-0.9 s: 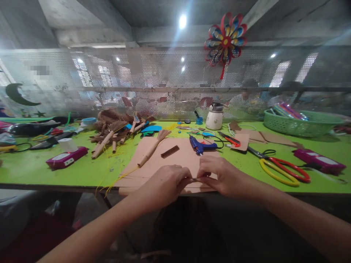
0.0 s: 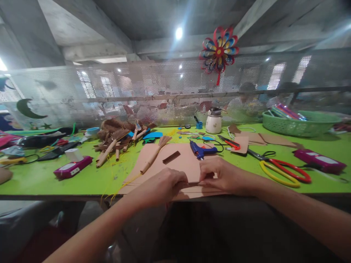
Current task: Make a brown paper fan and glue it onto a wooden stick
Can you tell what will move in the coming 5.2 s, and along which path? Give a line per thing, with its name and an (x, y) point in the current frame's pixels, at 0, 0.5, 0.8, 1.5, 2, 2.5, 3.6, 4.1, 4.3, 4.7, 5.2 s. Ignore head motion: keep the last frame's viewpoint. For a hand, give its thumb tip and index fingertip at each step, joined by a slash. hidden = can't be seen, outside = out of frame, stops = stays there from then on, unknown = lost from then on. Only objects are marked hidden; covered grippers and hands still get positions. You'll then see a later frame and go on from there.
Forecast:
pleated brown paper strip: (193, 184) (191, 179) (191, 179) (196, 164) (200, 172) (194, 180) (192, 180) (193, 180) (195, 180) stops
left hand: (182, 185)/(185, 191) (185, 182)/(183, 185) (184, 179)/(182, 185) (193, 172)/(191, 177) (201, 183)/(209, 194) (192, 176)/(192, 181) (190, 179)/(190, 183) (187, 179)/(188, 184) (186, 180)/(187, 184) (184, 180)/(184, 185) (185, 186)/(183, 191)
right hand: (201, 182)/(204, 186) (201, 179)/(203, 181) (199, 178)/(202, 180) (201, 163)/(192, 164) (201, 175)/(201, 177) (198, 180)/(198, 182) (197, 179)/(199, 183) (201, 180)/(202, 182) (204, 179)/(206, 182) (206, 181)/(208, 184) (208, 183)/(208, 186)

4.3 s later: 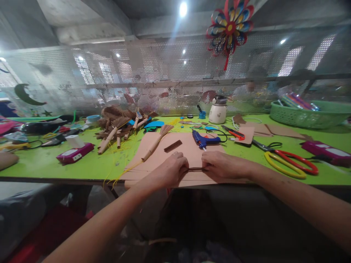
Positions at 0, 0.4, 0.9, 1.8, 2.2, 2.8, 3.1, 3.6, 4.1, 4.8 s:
pleated brown paper strip: (195, 169) (194, 169) (195, 170) (201, 167) (198, 170) (197, 178) (197, 178) (194, 175) (198, 170) (209, 169)
left hand: (186, 168)/(187, 172) (184, 169)/(184, 173) (184, 174)/(183, 179) (200, 166)/(190, 176) (200, 170)/(197, 175) (194, 180)/(192, 187) (195, 179)/(194, 185) (189, 177)/(185, 185) (188, 176)/(187, 182) (194, 179)/(200, 179)
right hand: (205, 168)/(206, 171) (207, 170)/(208, 173) (208, 172)/(208, 175) (211, 172)/(210, 176) (205, 169)/(202, 169) (203, 179)/(205, 184) (202, 180)/(202, 182) (202, 176)/(202, 180) (207, 164)/(212, 167) (220, 170)/(214, 155)

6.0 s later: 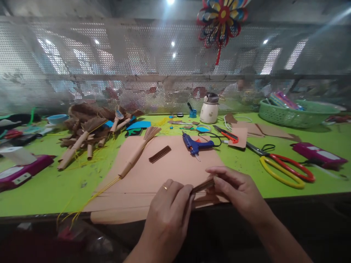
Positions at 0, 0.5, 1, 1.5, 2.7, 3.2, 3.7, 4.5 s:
pleated brown paper strip: (202, 186) (201, 186) (203, 188) (202, 192) (172, 197) (158, 197) (162, 193) (199, 232)
scissors with red and yellow handles: (271, 159) (271, 159) (271, 159) (271, 159) (266, 158) (260, 175) (248, 209) (212, 209)
left hand: (190, 199)/(196, 191) (189, 203)/(195, 189) (193, 201)/(202, 196) (200, 204)/(204, 200) (178, 207)/(178, 208) (165, 205)/(168, 205) (168, 204)/(166, 199) (204, 250)/(207, 252)
right hand: (215, 181)/(207, 173) (212, 184)/(205, 173) (214, 180)/(208, 180) (211, 181)/(207, 185) (279, 166)/(269, 159) unknown

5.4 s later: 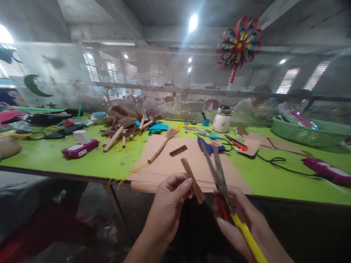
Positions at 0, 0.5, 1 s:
pleated brown paper strip: (192, 180) (180, 173) (178, 174)
scissors with red and yellow handles: (227, 202) (221, 214) (215, 224)
left hand: (193, 181)/(194, 183) (182, 177)/(181, 175) (180, 179)/(178, 176)

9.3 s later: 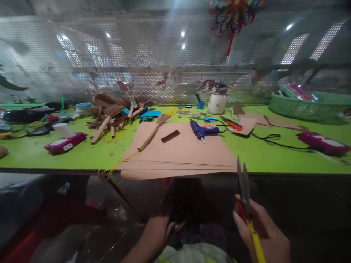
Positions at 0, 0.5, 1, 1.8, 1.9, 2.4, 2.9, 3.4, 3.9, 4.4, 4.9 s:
pleated brown paper strip: hidden hidden (196, 209) (184, 134) (187, 135) (190, 134) (187, 131) (188, 130) (187, 134) stops
scissors with red and yellow handles: (248, 216) (246, 208) (245, 200) (254, 135) (255, 135) (259, 136) stops
left hand: (172, 222)/(176, 206) (191, 235)/(198, 231) (189, 218)/(191, 219) (182, 141)/(181, 144) (183, 140)/(184, 144) (187, 139)/(185, 145) (188, 132)/(188, 141) (186, 132)/(186, 139) (189, 134)/(190, 138) (185, 131)/(183, 137) (184, 131)/(184, 134)

